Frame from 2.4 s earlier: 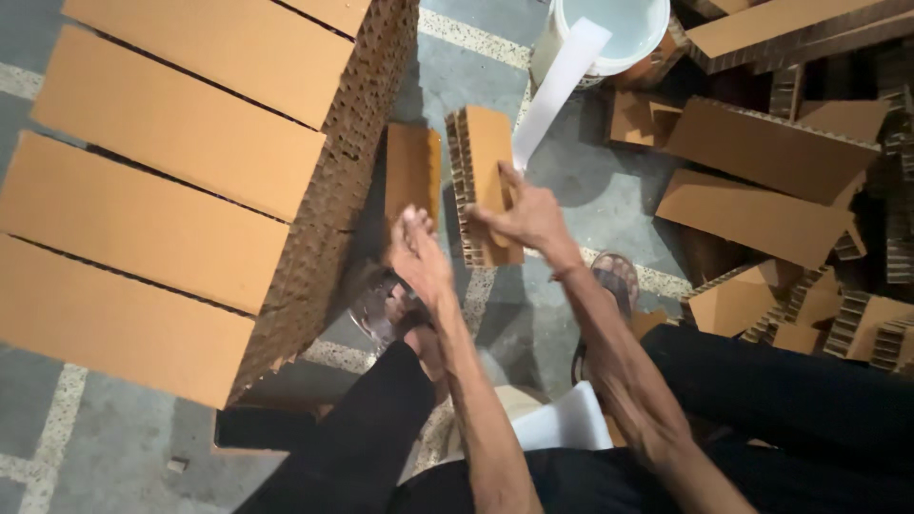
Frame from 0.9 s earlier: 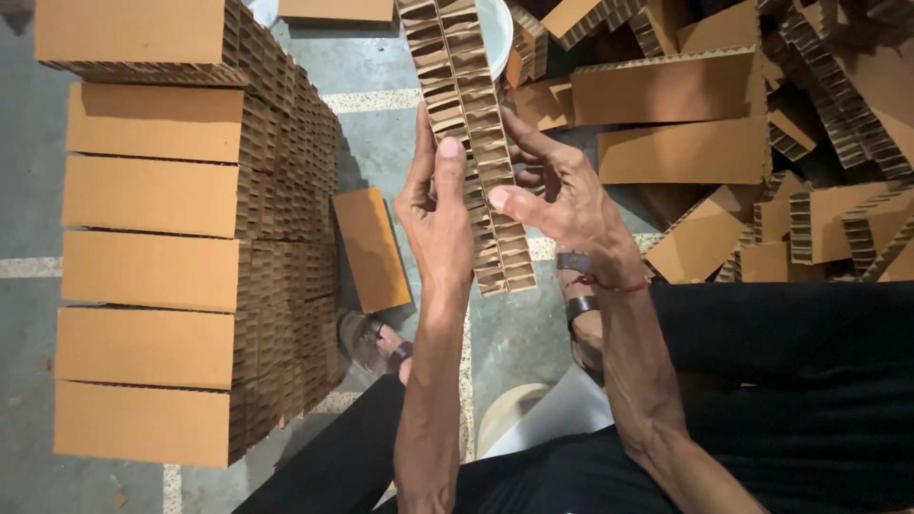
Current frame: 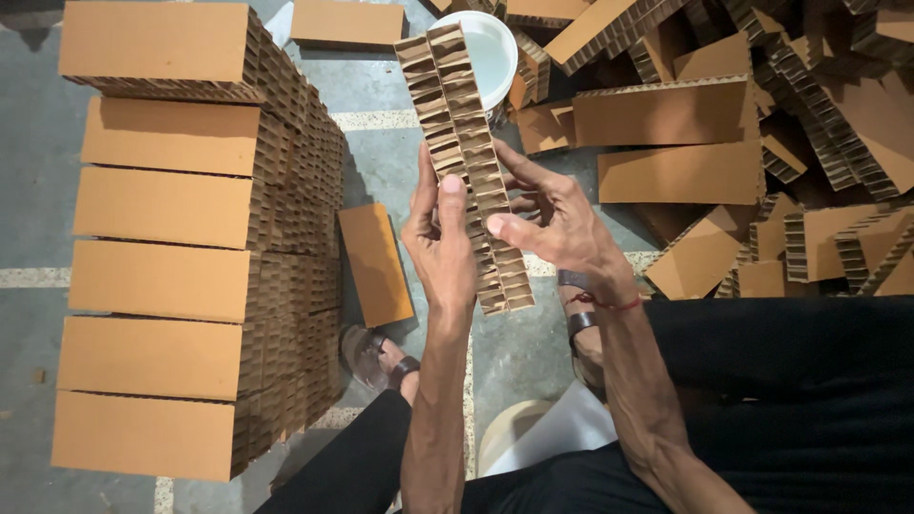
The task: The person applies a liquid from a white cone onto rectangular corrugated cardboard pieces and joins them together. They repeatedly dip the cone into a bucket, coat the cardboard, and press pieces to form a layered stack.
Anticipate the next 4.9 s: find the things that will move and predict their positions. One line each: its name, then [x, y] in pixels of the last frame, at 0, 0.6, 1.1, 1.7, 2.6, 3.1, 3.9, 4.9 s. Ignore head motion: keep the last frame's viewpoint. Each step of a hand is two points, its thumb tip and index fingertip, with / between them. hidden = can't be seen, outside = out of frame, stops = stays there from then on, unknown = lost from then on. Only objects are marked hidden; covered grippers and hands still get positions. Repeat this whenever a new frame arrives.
two-layer honeycomb cardboard block: [464, 168] [467, 176] [483, 206] [497, 214] [493, 217] stops
left hand: [452, 181]/[429, 145] [454, 189]/[431, 150] [465, 211]/[439, 148] [469, 202]/[452, 154] [468, 204]/[449, 161] stops
right hand: [494, 226]/[491, 143] [494, 234]/[489, 147] [502, 208]/[503, 129] [517, 200]/[514, 140] [513, 201]/[508, 141] [511, 199]/[503, 139] stops

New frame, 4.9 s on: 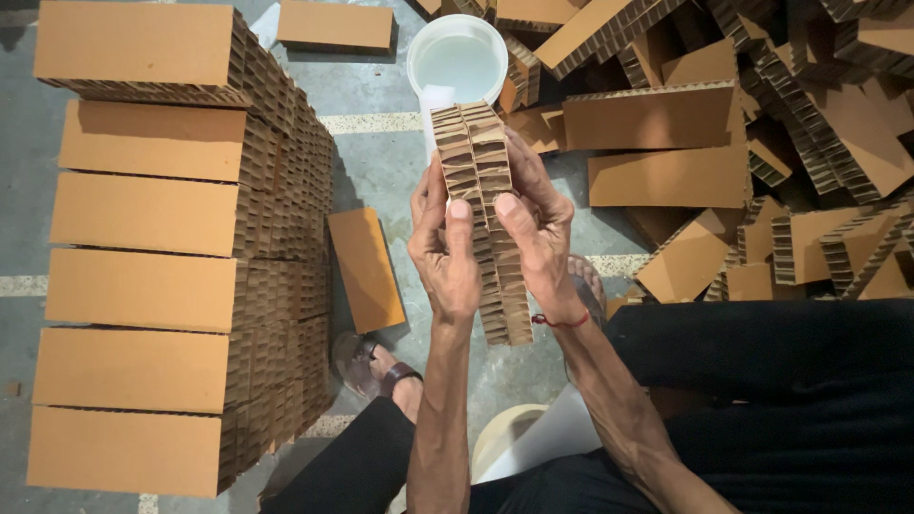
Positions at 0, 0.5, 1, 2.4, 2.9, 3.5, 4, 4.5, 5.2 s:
two-layer honeycomb cardboard block: [483, 217] [482, 218] [484, 218] [386, 147] [385, 147] [381, 148] [413, 143] [419, 150] [421, 151]
left hand: [459, 204]/[440, 158] [458, 204]/[441, 158] [460, 200]/[448, 157] [407, 194]/[386, 154] [406, 195]/[385, 155] [394, 197]/[389, 165] [400, 198]/[371, 152] [428, 196]/[381, 155] [427, 200]/[386, 159]
right hand: [501, 201]/[496, 143] [498, 200]/[494, 143] [501, 196]/[499, 140] [468, 281]/[486, 157] [464, 279]/[483, 156] [489, 268]/[496, 152] [479, 221]/[460, 180] [473, 220]/[459, 184] [470, 224]/[458, 183]

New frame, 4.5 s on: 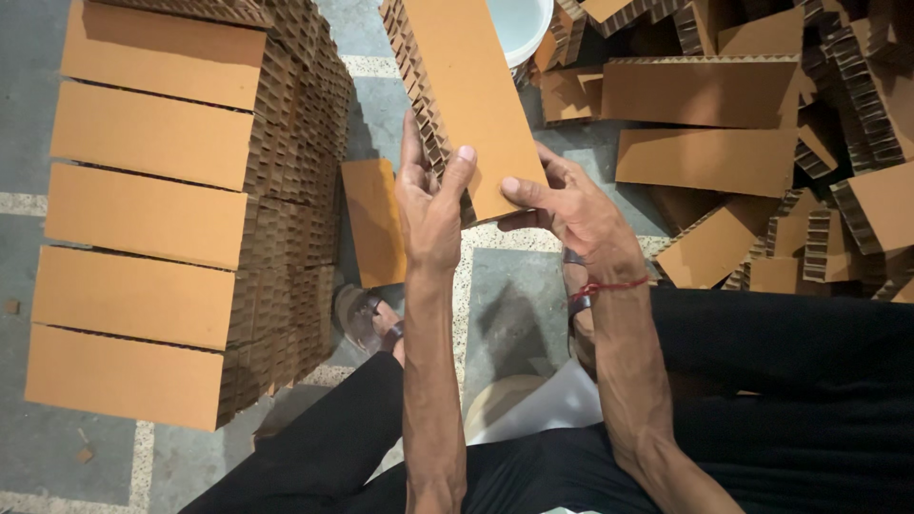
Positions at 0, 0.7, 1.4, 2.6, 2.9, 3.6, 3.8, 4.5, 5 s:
two-layer honeycomb cardboard block: [460, 100] [462, 101] [497, 107] [493, 163] [491, 178] [490, 181] [488, 180] [486, 182] [438, 136]
left hand: [467, 150]/[418, 103] [464, 155]/[422, 108] [520, 148]/[457, 95] [516, 156]/[448, 115] [497, 154]/[430, 113] [494, 155]/[431, 117] [494, 155]/[431, 117] [488, 154]/[430, 118] [394, 101]/[354, 96]
right hand: [510, 181]/[495, 142] [508, 184]/[496, 142] [537, 227]/[525, 166] [538, 256]/[516, 210] [536, 263]/[515, 217] [535, 263]/[513, 217] [535, 261]/[513, 216] [533, 264]/[510, 224] [556, 196]/[507, 158]

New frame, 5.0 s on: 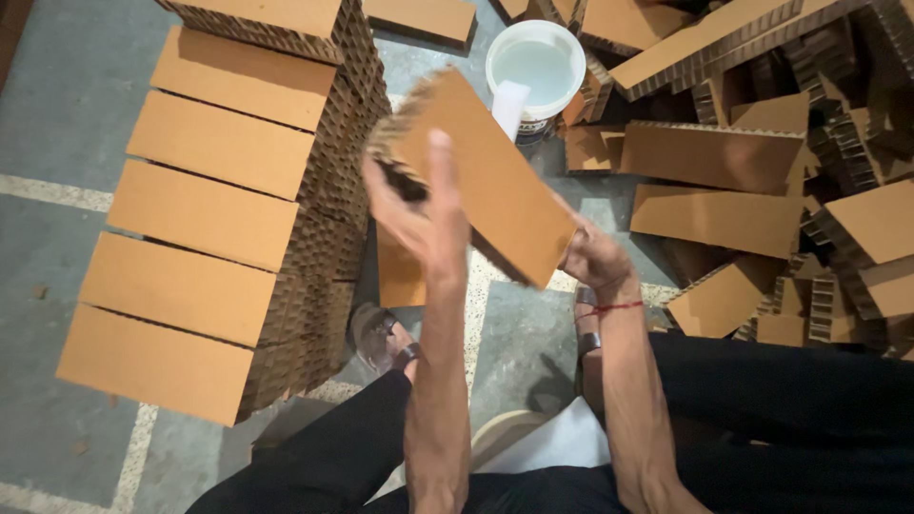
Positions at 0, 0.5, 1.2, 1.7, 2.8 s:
two-layer honeycomb cardboard block: [471, 174] [450, 155] [451, 153] [450, 154] [470, 127]
left hand: [440, 140]/[403, 133] [379, 101]/[363, 99] [383, 99]/[371, 99] [382, 101]/[371, 101] [468, 155]/[433, 93]
right hand: [574, 237]/[528, 200] [539, 201]/[498, 195] [529, 208]/[497, 198] [527, 209]/[497, 202] [559, 188]/[504, 186]

